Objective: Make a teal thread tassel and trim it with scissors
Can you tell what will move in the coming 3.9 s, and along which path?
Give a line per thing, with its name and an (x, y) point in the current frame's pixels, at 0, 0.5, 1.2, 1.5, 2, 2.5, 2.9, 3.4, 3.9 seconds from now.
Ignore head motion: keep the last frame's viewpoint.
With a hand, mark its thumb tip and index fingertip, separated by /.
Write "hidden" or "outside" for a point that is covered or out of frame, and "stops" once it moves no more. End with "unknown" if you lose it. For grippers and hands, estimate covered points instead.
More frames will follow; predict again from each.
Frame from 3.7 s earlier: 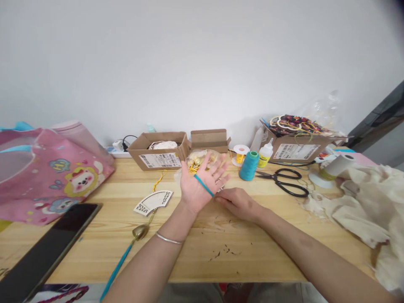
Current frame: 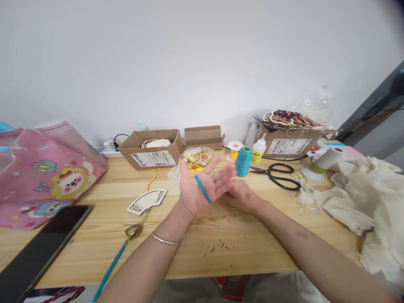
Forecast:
teal thread bundle: (203, 189) (211, 189) (217, 202) (212, 197) (212, 214) (200, 191) (192, 180) (213, 202) (194, 181)
left hand: (185, 161)/(222, 161) (198, 163)/(226, 168) (227, 180)/(249, 190) (218, 173)/(240, 180) (225, 191)/(256, 216) (198, 164)/(223, 158) (175, 158)/(196, 149) (208, 169)/(249, 199) (175, 158)/(200, 150)
right hand: (216, 194)/(215, 196) (217, 190)/(217, 191) (225, 169)/(226, 170) (231, 108)/(237, 112) (286, 39)/(300, 53) (213, 188)/(203, 193) (220, 201)/(221, 205) (212, 178)/(214, 180) (213, 193)/(217, 197)

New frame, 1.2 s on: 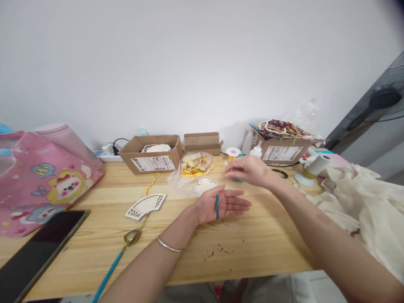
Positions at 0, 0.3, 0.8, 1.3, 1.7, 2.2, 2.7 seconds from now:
teal thread bundle: (217, 206) (212, 202) (213, 218) (201, 195) (193, 185) (213, 206) (194, 186)
left hand: (226, 185)/(247, 194) (217, 178)/(239, 185) (225, 195)/(255, 219) (199, 170)/(223, 164) (176, 163)/(196, 154) (209, 174)/(247, 203) (177, 164)/(200, 156)
right hand: (225, 174)/(225, 175) (230, 118)/(235, 121) (278, 63)/(290, 74) (213, 193)/(203, 198) (219, 206)/(221, 209) (212, 183)/(213, 185) (213, 198)/(216, 202)

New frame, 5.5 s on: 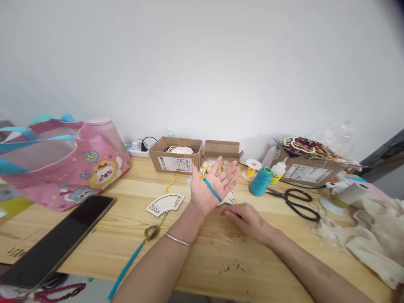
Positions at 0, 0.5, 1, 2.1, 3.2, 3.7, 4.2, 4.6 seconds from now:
teal thread bundle: (213, 190) (239, 216) (220, 198) (220, 199) (210, 188) (217, 200) (216, 189) (231, 206)
left hand: (195, 164)/(223, 156) (227, 180)/(266, 202) (205, 168)/(240, 167) (206, 169)/(243, 171) (206, 171)/(214, 160) (216, 172)/(231, 164) (200, 164)/(223, 158) (221, 174)/(257, 186)

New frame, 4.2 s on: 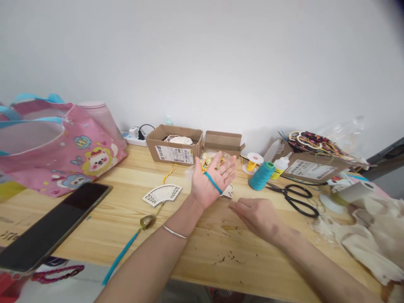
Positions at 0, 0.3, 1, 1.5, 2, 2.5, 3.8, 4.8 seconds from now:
teal thread bundle: (213, 183) (229, 200) (222, 201) (220, 210) (216, 198) (218, 188) (214, 190) (213, 193)
left hand: (198, 156)/(223, 150) (220, 167)/(256, 181) (235, 181)/(254, 186) (234, 186)/(256, 231) (212, 165)/(251, 173) (204, 159)/(234, 159) (221, 172)/(235, 178) (216, 165)/(241, 164)

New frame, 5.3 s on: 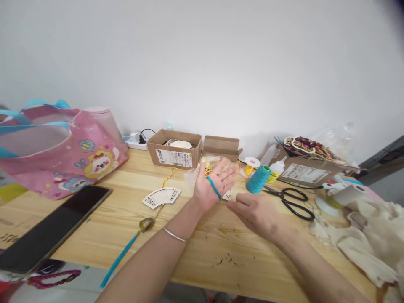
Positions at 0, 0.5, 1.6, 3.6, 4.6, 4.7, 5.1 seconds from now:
teal thread bundle: (214, 188) (220, 205) (223, 208) (209, 193) (216, 200) (211, 192) (210, 185)
left hand: (202, 161)/(227, 159) (221, 172)/(260, 211) (236, 188)/(254, 200) (208, 165)/(226, 159) (209, 166)/(249, 193) (194, 161)/(230, 164) (196, 160)/(223, 158)
right hand: (232, 204)/(232, 210) (223, 184)/(222, 190) (230, 172)/(231, 175) (217, 170)/(201, 167) (221, 176)/(223, 182) (222, 185)/(224, 192) (226, 190)/(228, 197)

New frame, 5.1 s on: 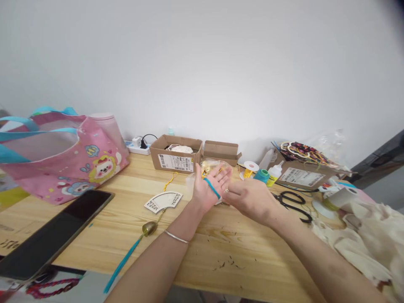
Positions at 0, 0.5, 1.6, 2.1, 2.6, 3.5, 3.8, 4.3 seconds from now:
teal thread bundle: (213, 189) (214, 203) (225, 210) (215, 211) (214, 195) (215, 193) (222, 197) (215, 195)
left hand: (198, 164)/(224, 163) (210, 173)/(245, 188) (237, 188)/(256, 211) (226, 182)/(238, 221) (200, 165)/(231, 160) (197, 165)/(233, 167) (212, 170)/(243, 182) (200, 166)/(236, 170)
right hand: (229, 193)/(230, 200) (221, 180)/(224, 183) (249, 137)/(249, 140) unknown

